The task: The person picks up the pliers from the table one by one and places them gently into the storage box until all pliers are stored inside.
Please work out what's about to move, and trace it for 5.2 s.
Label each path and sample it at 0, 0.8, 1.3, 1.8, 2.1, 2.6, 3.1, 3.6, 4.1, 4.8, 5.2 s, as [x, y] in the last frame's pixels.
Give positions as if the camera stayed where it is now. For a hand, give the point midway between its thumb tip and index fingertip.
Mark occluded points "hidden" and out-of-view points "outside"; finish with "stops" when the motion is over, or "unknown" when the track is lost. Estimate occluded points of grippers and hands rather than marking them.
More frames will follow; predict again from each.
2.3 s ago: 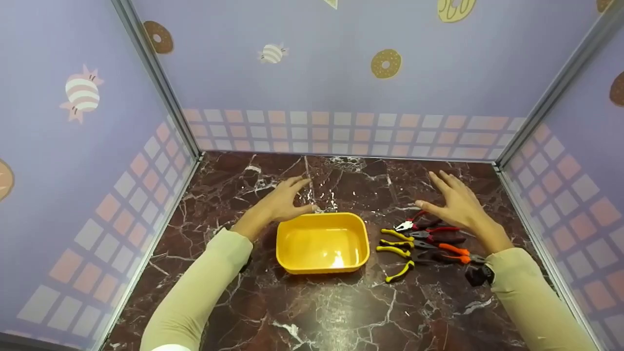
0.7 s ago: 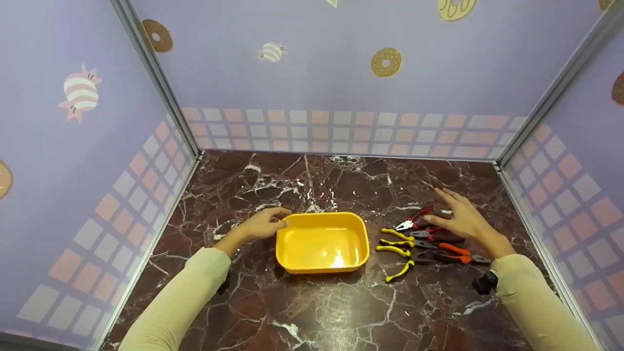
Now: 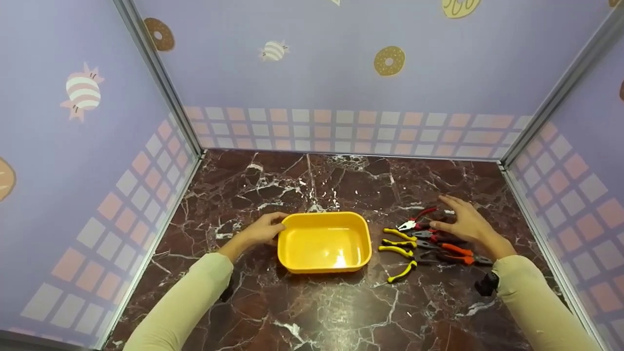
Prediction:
right hand: [430, 205] [427, 211] [423, 213] [419, 212] [419, 212] [421, 214] [421, 215] [418, 216] [419, 216] [423, 213] [426, 215]

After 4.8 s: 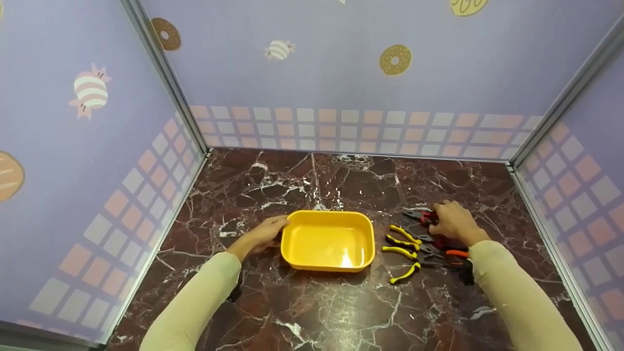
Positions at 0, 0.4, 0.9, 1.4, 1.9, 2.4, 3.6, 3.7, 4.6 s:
red and black combination pliers: [427, 217] [428, 217] [421, 217] [420, 219] [419, 224] [418, 222] [408, 218] [406, 217] [392, 216]
right hand: [428, 215] [431, 216] [429, 209] [424, 220] [421, 222] [418, 224] [408, 215] [406, 214] [393, 214]

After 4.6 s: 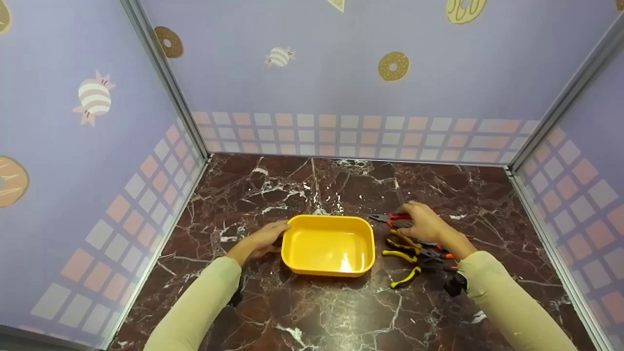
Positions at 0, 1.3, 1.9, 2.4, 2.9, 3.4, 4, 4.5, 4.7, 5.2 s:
red and black combination pliers: [392, 220] [370, 225] [363, 230] [358, 233] [354, 235] [347, 238] [338, 241] [333, 244] stops
right hand: [393, 218] [370, 222] [363, 226] [359, 230] [355, 231] [347, 235] [339, 238] [334, 242] stops

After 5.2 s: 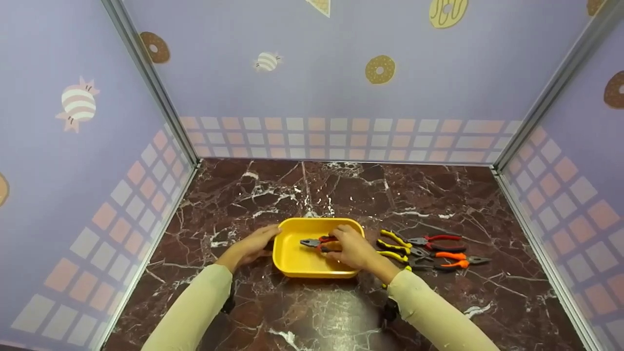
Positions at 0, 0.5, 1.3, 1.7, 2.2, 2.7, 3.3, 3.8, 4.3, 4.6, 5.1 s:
right hand: [324, 243] [324, 244] [324, 247] [323, 249] [324, 251] [324, 250] [322, 251] [324, 243] [335, 240] [343, 237] [350, 235]

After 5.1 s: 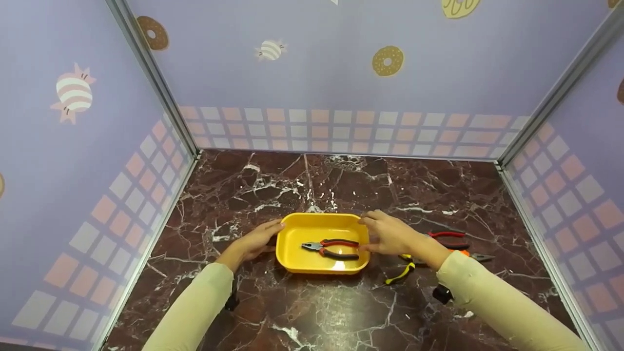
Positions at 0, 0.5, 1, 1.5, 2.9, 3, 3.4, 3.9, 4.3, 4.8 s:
right hand: [355, 232] [364, 227] [370, 226] [378, 226] [392, 234] [392, 235] stops

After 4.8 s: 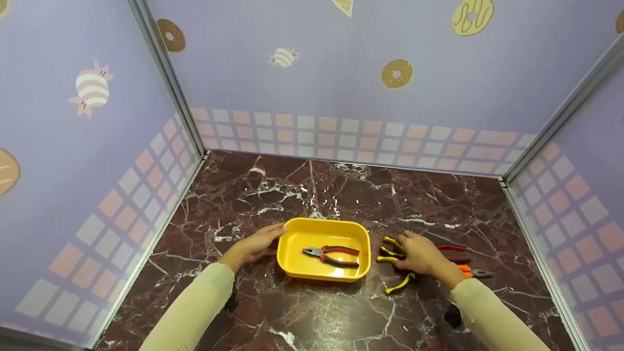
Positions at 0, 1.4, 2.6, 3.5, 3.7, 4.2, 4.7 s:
yellow and black pliers: [396, 249] [394, 249] [393, 250] [394, 240] [393, 238] [392, 233] [393, 228]
right hand: [391, 250] [390, 244] [386, 247] [389, 239] [388, 236] [384, 230] [385, 224]

